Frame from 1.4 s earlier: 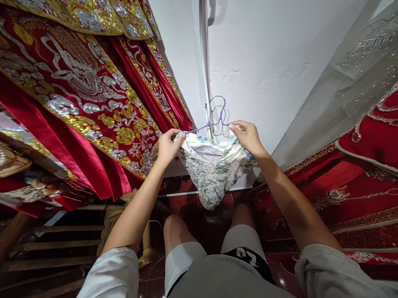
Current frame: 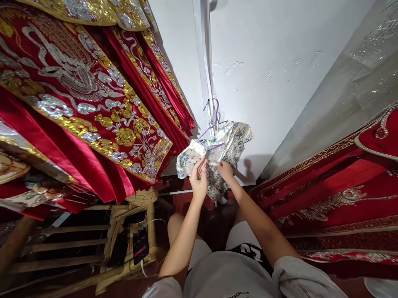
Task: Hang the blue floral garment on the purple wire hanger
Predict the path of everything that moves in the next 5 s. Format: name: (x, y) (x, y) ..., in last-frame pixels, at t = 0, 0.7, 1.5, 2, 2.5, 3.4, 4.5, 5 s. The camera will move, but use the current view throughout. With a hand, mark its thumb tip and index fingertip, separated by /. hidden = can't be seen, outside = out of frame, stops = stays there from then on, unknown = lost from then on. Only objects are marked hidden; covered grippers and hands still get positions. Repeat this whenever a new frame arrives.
blue floral garment: (216, 156) (218, 161) (212, 163) (216, 169) (217, 165) (218, 185) (227, 174) (229, 173)
purple wire hanger: (213, 132) (213, 132) (213, 132) (213, 132) (213, 132) (213, 132) (221, 135) (217, 135)
left hand: (205, 169)/(204, 160) (215, 186)/(217, 187) (216, 186)/(218, 191) (213, 139)/(214, 140) (187, 173)/(190, 172) (208, 187)/(208, 189) (189, 150)/(195, 146) (194, 138)/(194, 132)
right hand: (219, 164)/(218, 168) (214, 179)/(215, 188) (215, 139)/(213, 144) (221, 154)/(219, 160) (226, 179)/(226, 185) (219, 150)/(215, 147) (256, 147)/(260, 134) unknown

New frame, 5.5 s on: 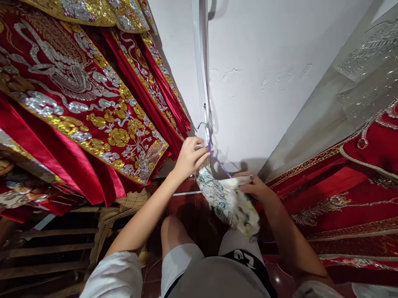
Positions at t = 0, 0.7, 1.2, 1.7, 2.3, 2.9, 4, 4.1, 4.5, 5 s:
blue floral garment: (227, 199) (126, 196) (182, 181) (207, 174) (203, 167) (208, 171) (206, 164) (211, 166) (219, 179) (213, 188)
purple wire hanger: (213, 156) (154, 132) (177, 136) (204, 140) stops
left hand: (211, 152)/(208, 155) (161, 106)/(165, 127) unknown

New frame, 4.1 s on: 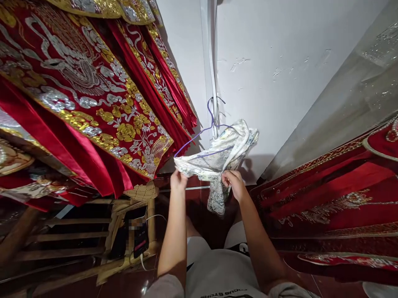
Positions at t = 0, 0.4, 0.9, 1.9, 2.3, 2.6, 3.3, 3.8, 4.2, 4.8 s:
blue floral garment: (218, 161) (226, 175) (220, 183) (228, 169) (233, 169) (224, 162) (200, 215) (217, 180) (212, 167) (215, 161)
purple wire hanger: (211, 135) (211, 135) (211, 135) (215, 134) (216, 133) (208, 123) (210, 168) (229, 135) (218, 133) (214, 133)
left hand: (180, 164)/(180, 163) (208, 170)/(209, 171) (211, 185)/(209, 187) (187, 147)/(190, 145) (197, 134)/(199, 134) (197, 119)/(198, 118) (213, 153)/(204, 158) (195, 142)/(197, 137) (179, 145)/(177, 143) (203, 172)/(204, 172)
right hand: (223, 174)/(224, 183) (223, 172)/(220, 182) (224, 151)/(220, 144) (256, 143)/(259, 140) (253, 138)/(254, 141) (231, 129)/(230, 133) (218, 156)/(214, 149) (249, 133)/(248, 140) (238, 130)/(237, 135) (219, 172)/(218, 180)

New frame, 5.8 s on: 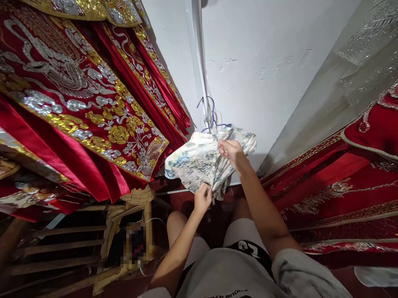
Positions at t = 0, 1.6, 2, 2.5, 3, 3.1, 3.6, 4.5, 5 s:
blue floral garment: (208, 163) (215, 188) (216, 191) (209, 181) (215, 173) (215, 174) (223, 172) (220, 204) (199, 179)
purple wire hanger: (213, 128) (213, 128) (213, 128) (213, 128) (219, 133) (219, 134) (210, 132) (205, 158) (189, 137)
left hand: (210, 190)/(211, 194) (214, 174)/(216, 176) (210, 188)/(213, 188) (188, 199)/(186, 197) (189, 157)/(187, 160) (187, 150)/(189, 149) (183, 134)/(187, 138) (206, 153)/(198, 162) (179, 133)/(179, 131)
right hand: (216, 138)/(219, 148) (219, 166)/(208, 177) (215, 171)/(223, 172) (217, 148)/(211, 142) (226, 159)/(224, 158) (227, 161)/(223, 156) (246, 147)/(244, 156) (215, 170)/(214, 170) (211, 131)/(213, 134)

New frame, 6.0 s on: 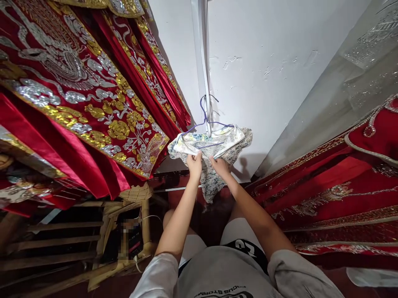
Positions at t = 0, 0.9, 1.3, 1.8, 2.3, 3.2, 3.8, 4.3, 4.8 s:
blue floral garment: (210, 156) (209, 161) (207, 170) (212, 158) (223, 169) (209, 178) (211, 176) (222, 171) (222, 168)
purple wire hanger: (206, 130) (206, 130) (206, 130) (206, 130) (206, 130) (206, 130) (217, 137) (211, 134) (206, 132)
left hand: (200, 151)/(198, 156) (212, 181)/(212, 184) (208, 144)/(210, 142) (166, 160)/(168, 168) (212, 169)/(214, 170) (181, 179)/(177, 180) (181, 149)/(186, 142) (180, 143)/(184, 142) (196, 129)/(199, 129)
right hand: (209, 158)/(212, 167) (208, 138)/(210, 147) (208, 139)/(209, 151) (210, 173)/(212, 181) (220, 164)/(211, 172) (226, 154)/(218, 150) (234, 164)/(222, 155) (255, 144)/(252, 139) (246, 139)/(238, 151)

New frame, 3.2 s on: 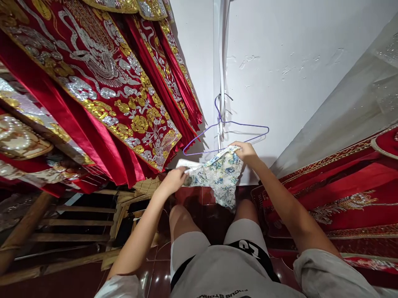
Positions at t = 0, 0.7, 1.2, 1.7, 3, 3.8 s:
blue floral garment: (218, 175) (220, 174) (231, 169) (232, 166) (210, 180) (220, 157)
purple wire hanger: (222, 132) (227, 136) (221, 133) (217, 131) (227, 144) (223, 132)
left hand: (190, 175)/(186, 176) (193, 146)/(198, 139) (192, 140)/(196, 139) (208, 127)/(212, 127) (203, 142)/(211, 140) (205, 171)/(205, 170)
right hand: (236, 153)/(228, 149) (244, 164)/(232, 154) (267, 144)/(264, 140) (258, 139)/(249, 151) (248, 137)/(249, 142) (227, 164)/(230, 165)

